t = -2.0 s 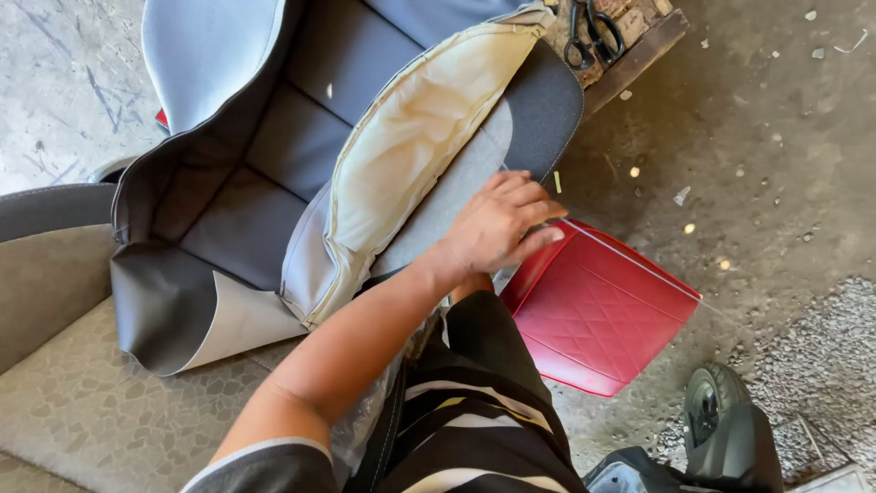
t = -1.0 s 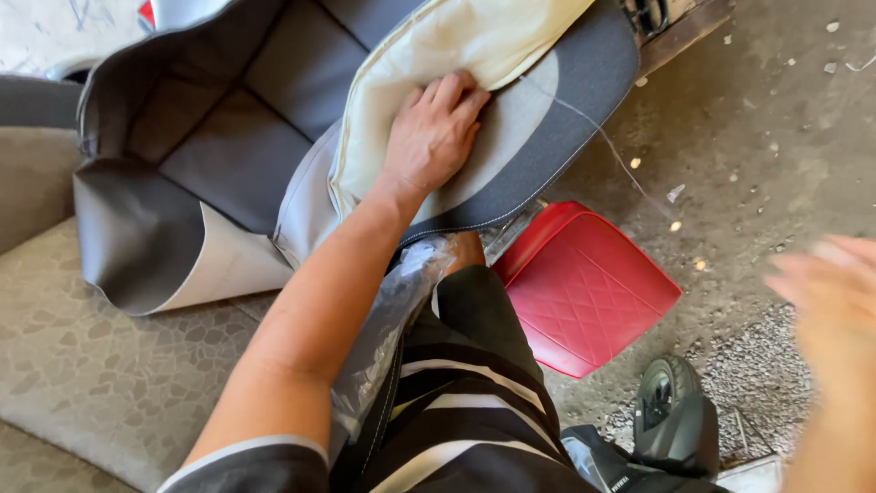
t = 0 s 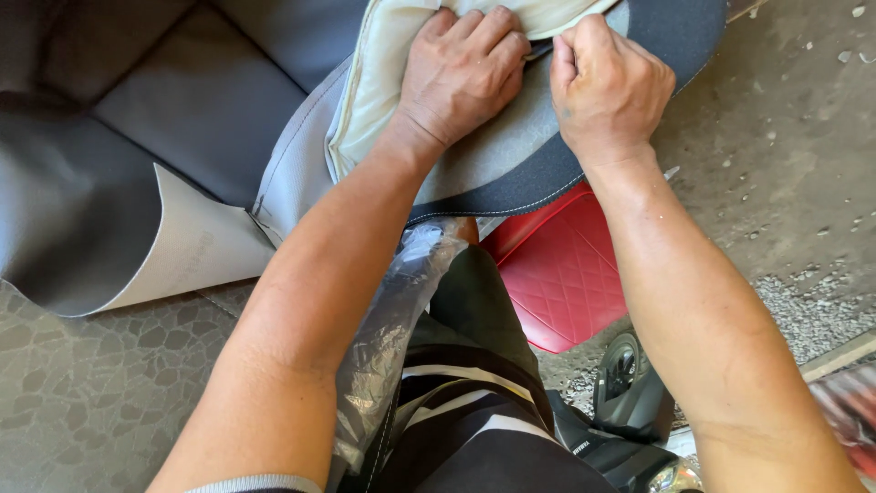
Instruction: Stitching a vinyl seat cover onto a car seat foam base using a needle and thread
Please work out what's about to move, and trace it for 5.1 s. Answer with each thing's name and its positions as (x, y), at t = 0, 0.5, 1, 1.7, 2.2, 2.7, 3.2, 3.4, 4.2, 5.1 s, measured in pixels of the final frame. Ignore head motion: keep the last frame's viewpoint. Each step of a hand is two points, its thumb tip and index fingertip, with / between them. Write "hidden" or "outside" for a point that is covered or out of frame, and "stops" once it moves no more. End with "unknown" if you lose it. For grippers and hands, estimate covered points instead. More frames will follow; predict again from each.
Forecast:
gray vinyl seat cover with cream lining: (315, 77) (314, 53) (311, 62) (326, 64) (328, 78) (323, 85) (299, 84) (296, 86) (297, 92) (288, 81)
white thread: hidden hidden (661, 100) (652, 100) (639, 142) (632, 164) hidden hidden hidden hidden
left hand: (520, 42)/(514, 51) (518, 37)/(510, 38) (509, 41)/(512, 31) (513, 49)/(513, 37) (538, 45)/(524, 46) (525, 41)/(521, 61) (521, 39)/(526, 31) (521, 35)/(526, 32) (519, 32)/(527, 24) (508, 39)/(523, 31)
right hand: (563, 32)/(576, 54) (566, 31)/(578, 43) (529, 50)/(543, 68) (528, 63)/(538, 80) unknown

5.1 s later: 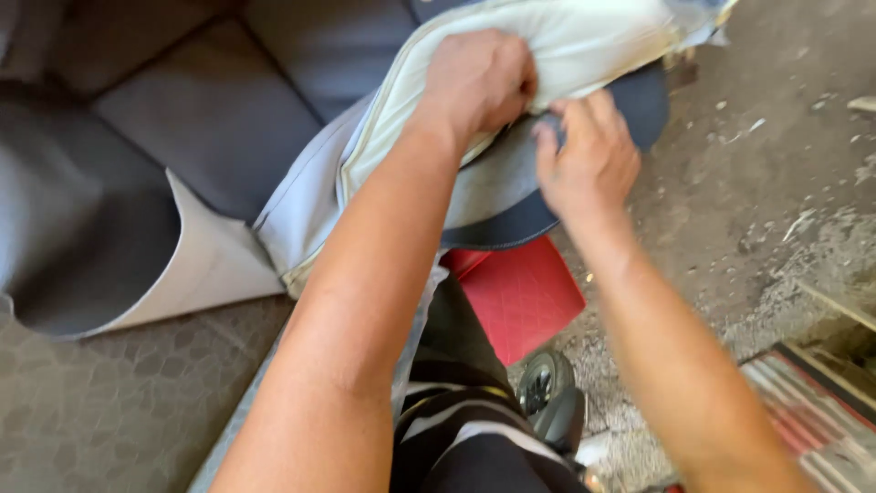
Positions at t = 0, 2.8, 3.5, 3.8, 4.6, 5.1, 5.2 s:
gray vinyl seat cover with cream lining: (342, 107) (383, 104) (383, 88) (376, 93) stops
left hand: (521, 101)/(534, 96) (536, 133)/(528, 135) (524, 124)/(527, 122) (521, 122)/(524, 117) (522, 127)/(520, 118) (513, 135)/(511, 124) (512, 135)/(509, 124)

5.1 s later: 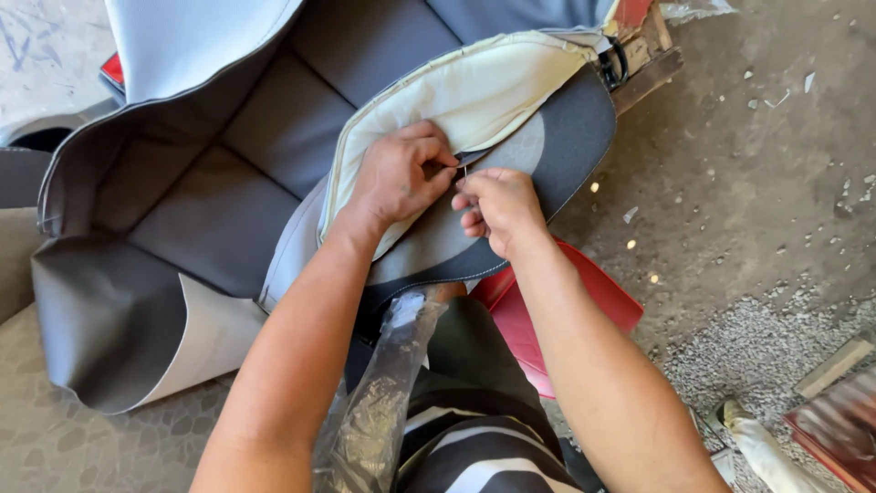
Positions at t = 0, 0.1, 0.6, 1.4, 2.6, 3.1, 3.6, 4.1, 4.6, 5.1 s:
gray vinyl seat cover with cream lining: (318, 175) (319, 177) (317, 178) (324, 176) (332, 191) (334, 195) (321, 195) (310, 202) (305, 199) (304, 180)
white thread: hidden hidden hidden hidden (627, 323) (585, 252) (552, 195) (559, 200) (566, 206) (567, 203)
left hand: (456, 175)/(452, 166) (456, 175)/(450, 167) (459, 162)/(455, 150) (466, 144)/(451, 148) (595, 298)/(584, 294) (446, 189)/(451, 182) (446, 190)/(447, 175) (437, 174)/(438, 187) (442, 171)/(439, 178) (446, 170)/(435, 169)

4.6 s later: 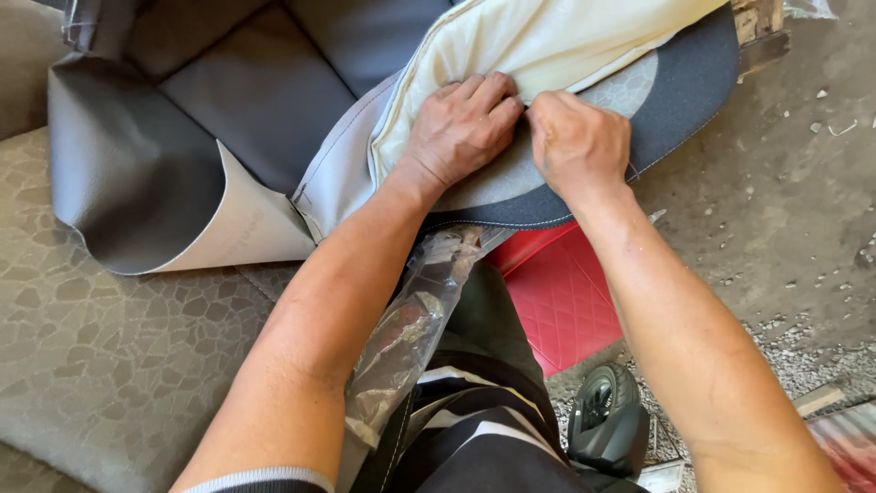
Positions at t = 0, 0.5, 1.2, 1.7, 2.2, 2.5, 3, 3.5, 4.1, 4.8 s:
gray vinyl seat cover with cream lining: (364, 89) (362, 72) (373, 80) (378, 94) (382, 98) (362, 98) (353, 100) (355, 101) (352, 101) (349, 95)
white thread: (635, 173) (638, 169) (641, 163) (675, 254) (606, 194) (556, 151) hidden hidden hidden hidden
left hand: (513, 101)/(507, 110) (512, 105)/(501, 101) (501, 100)/(502, 96) (523, 118)/(515, 113) (516, 113)/(518, 119) (503, 108)/(521, 102) (510, 105)/(516, 99) (504, 108)/(517, 103) (505, 106)/(519, 101) (493, 104)/(515, 101)
right hand: (537, 104)/(552, 121) (529, 108)/(531, 112) (521, 127)/(522, 137) outside/(851, 383) unknown

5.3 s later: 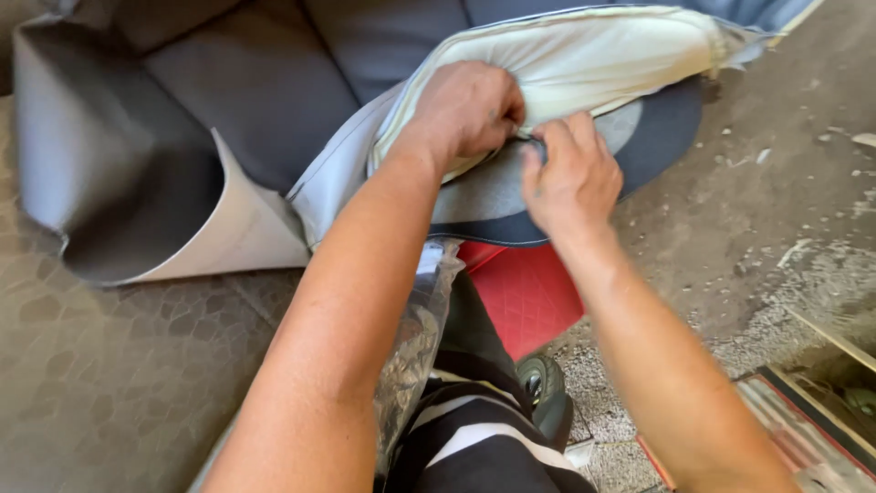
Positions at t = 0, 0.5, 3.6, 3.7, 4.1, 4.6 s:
gray vinyl seat cover with cream lining: (370, 99) (382, 96) (408, 95) (413, 98) (409, 94) (406, 85)
white thread: hidden hidden hidden (625, 313) (583, 234) (509, 258)
left hand: (507, 133)/(520, 131) (506, 134)/(521, 137) (514, 167)/(507, 160) (516, 168)/(510, 163) (512, 164)/(511, 160) (508, 160)/(502, 154)
right hand: (530, 158)/(536, 154) (507, 182)/(504, 185) unknown

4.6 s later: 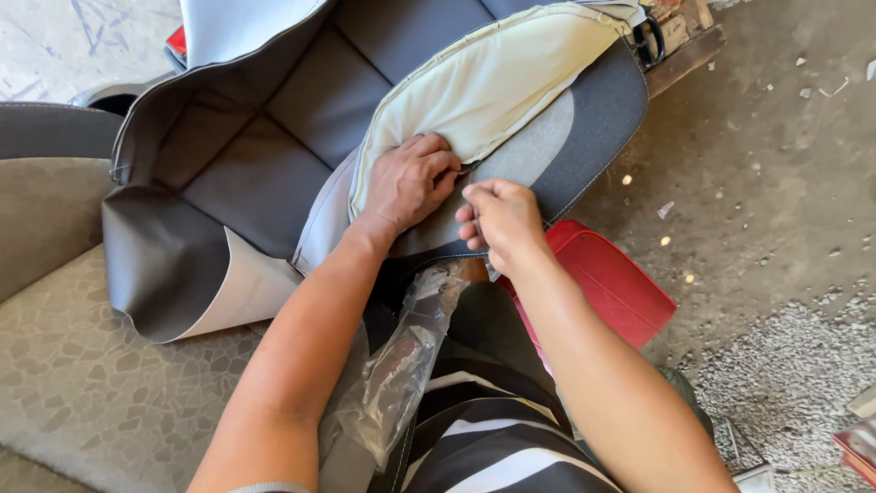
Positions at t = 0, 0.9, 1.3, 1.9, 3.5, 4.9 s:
gray vinyl seat cover with cream lining: (348, 151) (345, 155) (346, 154) (347, 152) (352, 162) (332, 165)
white thread: (487, 263) (522, 235) (537, 222) (539, 222) (592, 234) (544, 208)
left hand: (456, 178)/(449, 175) (453, 176)/(444, 175) (455, 175)/(448, 172) (453, 154)/(442, 159) (440, 199)/(454, 194) (428, 183)/(426, 184)
right hand: (472, 192)/(467, 196) (467, 184)/(459, 183) (461, 189)/(457, 193) (466, 176)/(456, 179) (804, 353)/(819, 280) (455, 168)/(465, 179)

